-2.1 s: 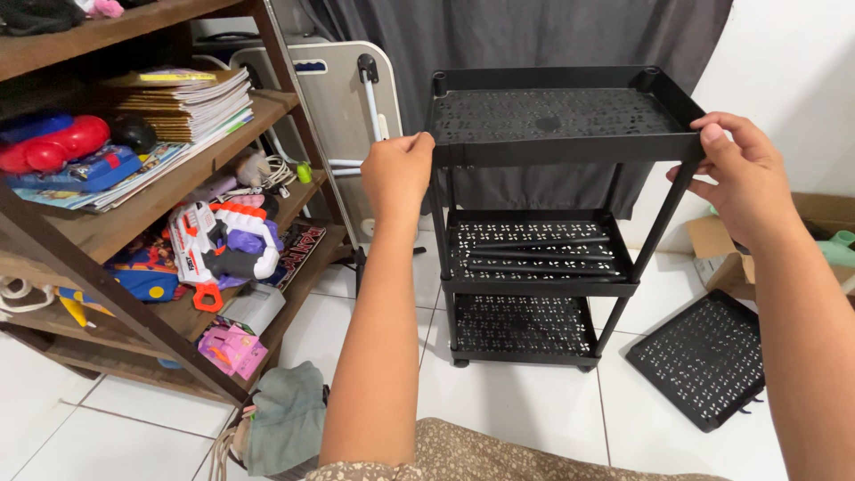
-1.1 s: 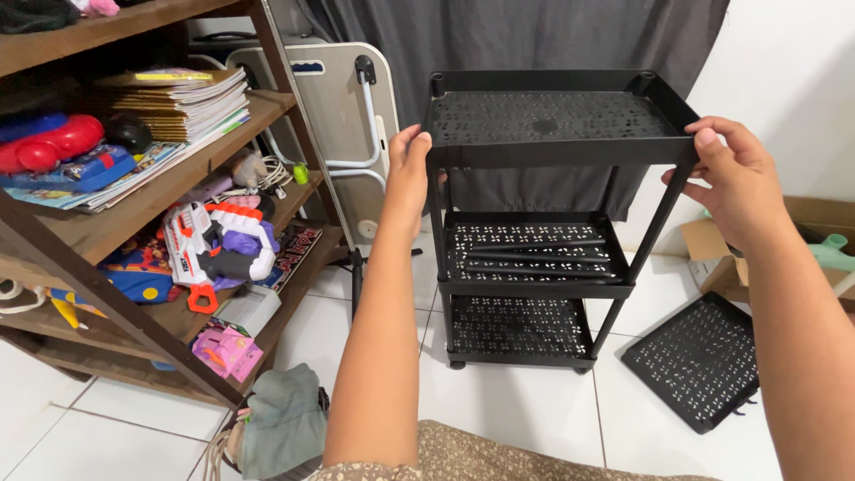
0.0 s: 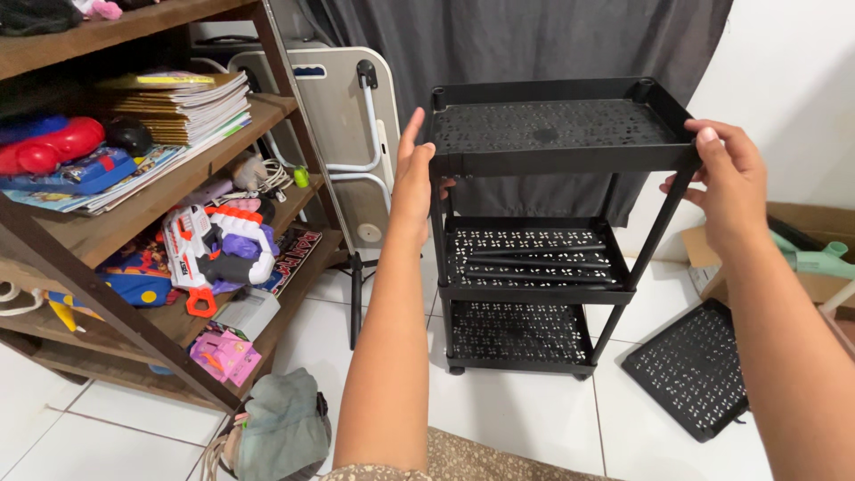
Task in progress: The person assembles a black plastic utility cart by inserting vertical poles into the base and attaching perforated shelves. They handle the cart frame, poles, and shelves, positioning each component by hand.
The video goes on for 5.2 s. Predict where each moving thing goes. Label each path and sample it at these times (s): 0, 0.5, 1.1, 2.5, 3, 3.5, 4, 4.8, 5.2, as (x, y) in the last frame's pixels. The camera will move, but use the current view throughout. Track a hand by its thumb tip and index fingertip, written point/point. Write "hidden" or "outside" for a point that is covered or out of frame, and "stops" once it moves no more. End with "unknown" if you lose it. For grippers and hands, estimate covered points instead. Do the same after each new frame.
black plastic utility cart: (537, 227) (540, 227) (548, 229) (529, 240) (526, 243) stops
left hand: (426, 148)/(422, 113) (424, 149)/(436, 121) (451, 151)/(456, 146) (440, 144)/(448, 132) (434, 148)/(445, 134) (435, 148)/(443, 133) (430, 148)/(443, 132) (419, 156)/(442, 134) (421, 168)/(437, 158)
right hand: (705, 134)/(689, 129) (720, 132)/(692, 130) (700, 124)/(736, 89) (575, 196)/(598, 197) (576, 177)/(600, 189) (584, 173)/(599, 188) stops

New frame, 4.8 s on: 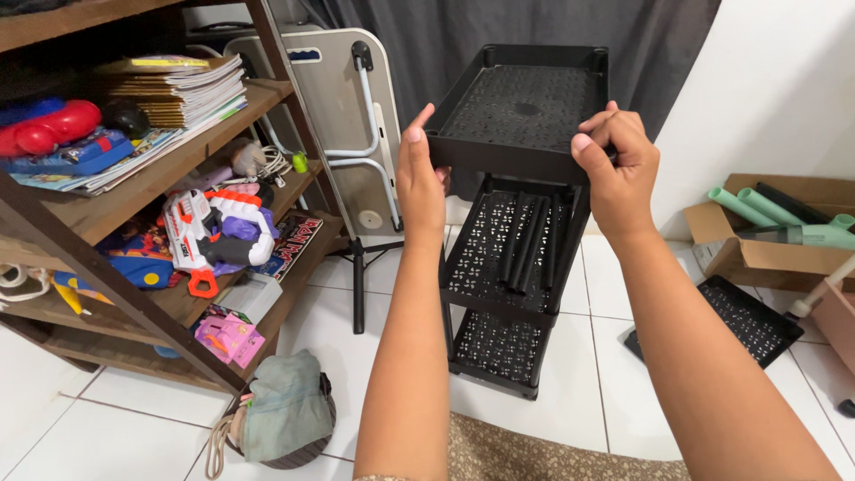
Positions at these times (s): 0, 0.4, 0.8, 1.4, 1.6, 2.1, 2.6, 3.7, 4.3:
black plastic utility cart: (514, 215) (515, 214) (514, 215) (515, 215) (515, 216) (514, 218) (513, 217) (516, 220) (546, 217)
left hand: (411, 130)/(435, 110) (414, 144)/(430, 134) (410, 143)/(429, 133) (411, 143)/(429, 135) (412, 136)/(430, 130) (419, 127)/(434, 132) (419, 132)/(430, 127) (435, 139)/(449, 118) (517, 140)/(475, 101)
right hand: (578, 139)/(596, 159) (579, 140)/(595, 159) (576, 141)/(591, 161) (577, 141)/(595, 160) (576, 142)/(593, 160) (573, 145)/(591, 162) (574, 144)/(590, 161) (595, 140)/(590, 145) (669, 117)/(667, 111)

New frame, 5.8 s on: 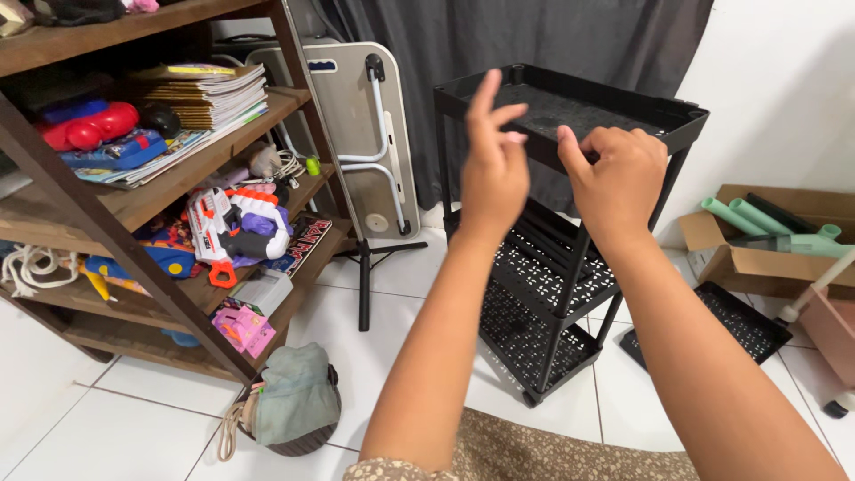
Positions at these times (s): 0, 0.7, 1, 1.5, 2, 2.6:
black plastic utility cart: (554, 227) (542, 239) (538, 239) (540, 235) stops
left hand: (509, 138)/(489, 82) (401, 138)/(414, 131) (408, 109)/(424, 126) (418, 120)/(424, 126) stops
right hand: (560, 130)/(584, 158) (659, 140)/(674, 170) (660, 138)/(678, 170) (671, 130)/(679, 160) (675, 132)/(681, 160) (678, 133)/(682, 159)

